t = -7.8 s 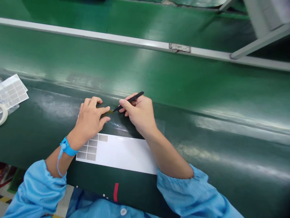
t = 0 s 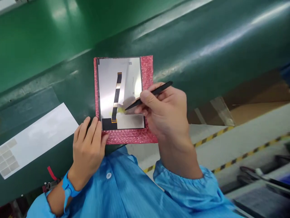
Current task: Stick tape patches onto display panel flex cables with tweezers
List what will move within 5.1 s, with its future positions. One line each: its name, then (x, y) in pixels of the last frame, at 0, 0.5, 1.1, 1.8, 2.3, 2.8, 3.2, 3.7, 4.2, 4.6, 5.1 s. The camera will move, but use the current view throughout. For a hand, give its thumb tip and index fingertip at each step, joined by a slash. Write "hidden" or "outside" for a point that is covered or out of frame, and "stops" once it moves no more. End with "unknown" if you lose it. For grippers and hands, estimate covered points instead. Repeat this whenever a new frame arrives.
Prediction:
black tweezers: (149, 96) (139, 105) (134, 102) (134, 101) (134, 101) (138, 101) (148, 103) (150, 104) (100, 123) (20, 136) (24, 131)
display panel on red bubble wrap: (122, 97) (121, 91) (122, 92) (123, 92) (124, 92) (123, 92) (123, 91) (123, 92) (124, 105) stops
yellow tape patch: (121, 110) (120, 125) (122, 126) (121, 125) (121, 125) (122, 127) stops
left hand: (104, 134)/(102, 121) (109, 137)/(109, 123) (110, 138)/(109, 123) (109, 137)/(112, 125) (109, 138)/(117, 124) (110, 139)/(117, 122) (109, 139)/(120, 123) (108, 139)/(113, 123) (65, 163)/(66, 151) (37, 157)/(23, 148) (39, 156)/(24, 148)
right hand: (140, 88)/(147, 94) (128, 102)/(140, 103) (122, 103)/(134, 102) (118, 103)/(134, 103) (116, 102)/(135, 103) (119, 102)/(137, 104) (133, 99)/(146, 102) (136, 99)/(150, 103) (86, 120)/(94, 121) (10, 140)/(20, 136) (18, 136)/(23, 134)

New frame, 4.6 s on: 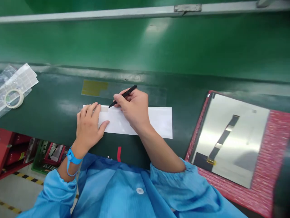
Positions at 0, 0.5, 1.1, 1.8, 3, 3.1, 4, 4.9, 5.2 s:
black tweezers: (123, 96) (120, 95) (126, 93) outside outside stops
gray tape patch: (104, 109) (104, 109) (110, 109) (258, 158) (240, 155) stops
left hand: (106, 121)/(101, 107) (108, 122)/(102, 106) (107, 120)/(101, 105) (211, 156)/(228, 151) (211, 157)/(223, 147) (212, 157)/(225, 147) (211, 157)/(222, 148) (208, 155)/(234, 152) (207, 154)/(232, 151)
right hand: (114, 94)/(119, 96) (111, 95)/(116, 96) (115, 90)/(123, 95) outside (264, 136)/outside stops

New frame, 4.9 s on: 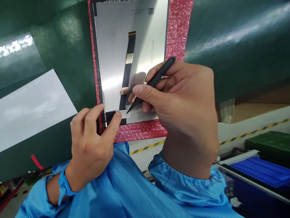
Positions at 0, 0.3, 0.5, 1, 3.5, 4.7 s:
black tweezers: (151, 85) (151, 84) (151, 85) (163, 84) (27, 126) outside
display panel on red bubble wrap: (132, 64) (132, 64) (132, 64) (133, 64) outside outside
gray tape patch: (124, 114) (124, 114) (124, 114) (124, 113) outside outside
left hand: (107, 125)/(118, 113) (106, 125)/(118, 113) (107, 125)/(117, 113) (107, 125)/(115, 113) outside outside
right hand: (125, 87)/(146, 85) (126, 88)/(146, 85) (126, 87)/(145, 84) (139, 82)/(158, 83) (4, 134)/(33, 116) outside

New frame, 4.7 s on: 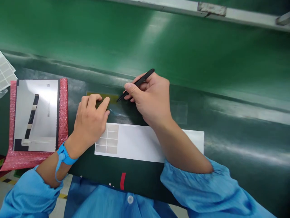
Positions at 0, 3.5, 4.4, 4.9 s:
black tweezers: (135, 85) outside outside outside
yellow tape patch: (114, 99) outside outside outside
left hand: (106, 110)/(108, 99) outside outside outside
right hand: (121, 83)/(132, 85) outside outside outside

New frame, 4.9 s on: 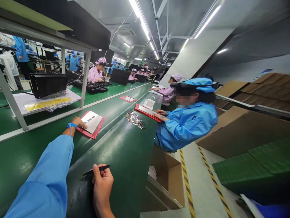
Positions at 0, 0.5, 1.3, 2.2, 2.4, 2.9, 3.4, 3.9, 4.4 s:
black tweezers: (97, 170) (118, 169) outside outside outside outside outside outside outside
display panel on red bubble wrap: (91, 124) (86, 124) outside outside outside outside stops
yellow tape patch: (82, 176) (106, 163) outside outside outside outside outside outside outside
left hand: (86, 119)/(82, 119) (84, 111)/(85, 113) unknown
right hand: (96, 163)/(97, 170) (120, 160)/(119, 168) outside outside outside outside outside outside outside

